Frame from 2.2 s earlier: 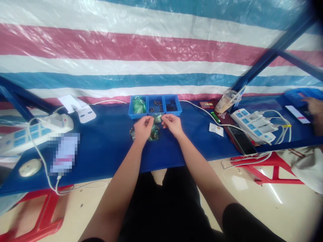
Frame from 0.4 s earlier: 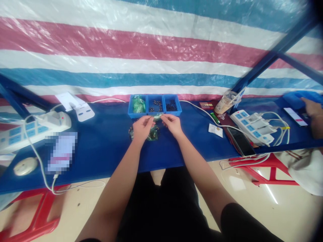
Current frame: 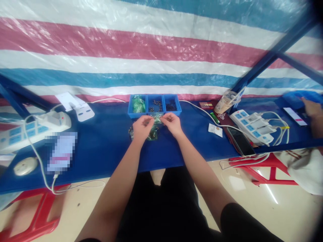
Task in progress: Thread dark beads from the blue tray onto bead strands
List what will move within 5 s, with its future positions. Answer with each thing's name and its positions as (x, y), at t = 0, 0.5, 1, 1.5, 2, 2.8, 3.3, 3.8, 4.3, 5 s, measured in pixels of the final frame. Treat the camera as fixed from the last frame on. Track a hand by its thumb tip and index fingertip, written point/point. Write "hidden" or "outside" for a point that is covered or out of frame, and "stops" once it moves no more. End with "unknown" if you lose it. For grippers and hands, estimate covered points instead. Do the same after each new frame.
small green plastic bag: (157, 119) (156, 119) (157, 117) (151, 113) (138, 106) stops
left hand: (154, 119)/(152, 118) (153, 119)/(149, 112) (151, 119)/(152, 117) (149, 117)/(148, 114) (143, 116)/(144, 115) (152, 125)/(153, 122) (156, 124)/(156, 122) (155, 122)/(156, 122) stops
right hand: (160, 118)/(164, 118) (161, 117)/(162, 117) (161, 119)/(164, 117) (161, 116)/(161, 114) (160, 124)/(157, 122) (158, 128)/(156, 127) (158, 123)/(159, 119) (157, 122)/(158, 118) (156, 123)/(157, 119) (156, 124)/(156, 120)

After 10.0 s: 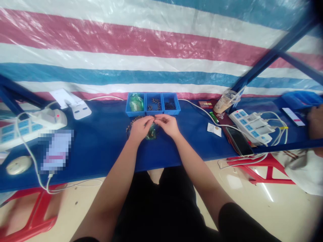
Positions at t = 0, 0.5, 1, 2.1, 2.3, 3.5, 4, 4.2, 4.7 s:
small dark bead piece: (154, 119) (154, 119) (154, 119) (154, 119) (154, 119) (154, 119) (155, 118) (155, 119) (153, 107)
left hand: (152, 121)/(154, 119) (152, 121)/(153, 119) (152, 120)/(154, 120) (152, 120)/(154, 119) (152, 120)/(154, 120) (152, 122)/(153, 119) (153, 121)/(153, 120) (154, 122)/(154, 119) (152, 110)/(151, 107)
right hand: (155, 122)/(155, 117) (154, 122)/(155, 117) (154, 122)/(155, 118) (154, 121)/(155, 118) (154, 122)/(155, 117) (154, 121)/(155, 118) (155, 120)/(155, 119) (155, 120)/(156, 119) (163, 114)/(161, 114)

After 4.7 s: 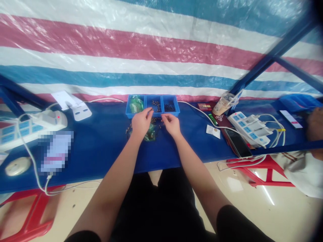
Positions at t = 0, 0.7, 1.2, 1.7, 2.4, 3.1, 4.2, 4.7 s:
small dark bead piece: hidden (159, 126) (158, 116) stops
left hand: (152, 112)/(151, 109) (147, 117)/(151, 112) (156, 119)/(157, 115) stops
right hand: (163, 116)/(161, 116) (160, 127)/(159, 126) (159, 117)/(159, 116) stops

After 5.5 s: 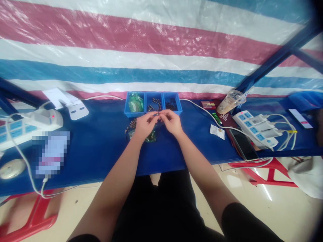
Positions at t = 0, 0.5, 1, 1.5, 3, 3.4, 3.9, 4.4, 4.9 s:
small dark bead piece: (159, 114) (159, 114) (158, 113) (157, 115) (150, 110) hidden hidden hidden hidden
left hand: (158, 117)/(158, 113) (158, 117)/(158, 113) (157, 116)/(157, 112) (157, 117)/(157, 113) (151, 112)/(149, 110) (153, 114)/(153, 112) (158, 119)/(159, 116) (158, 117)/(158, 113) (158, 116)/(158, 113)

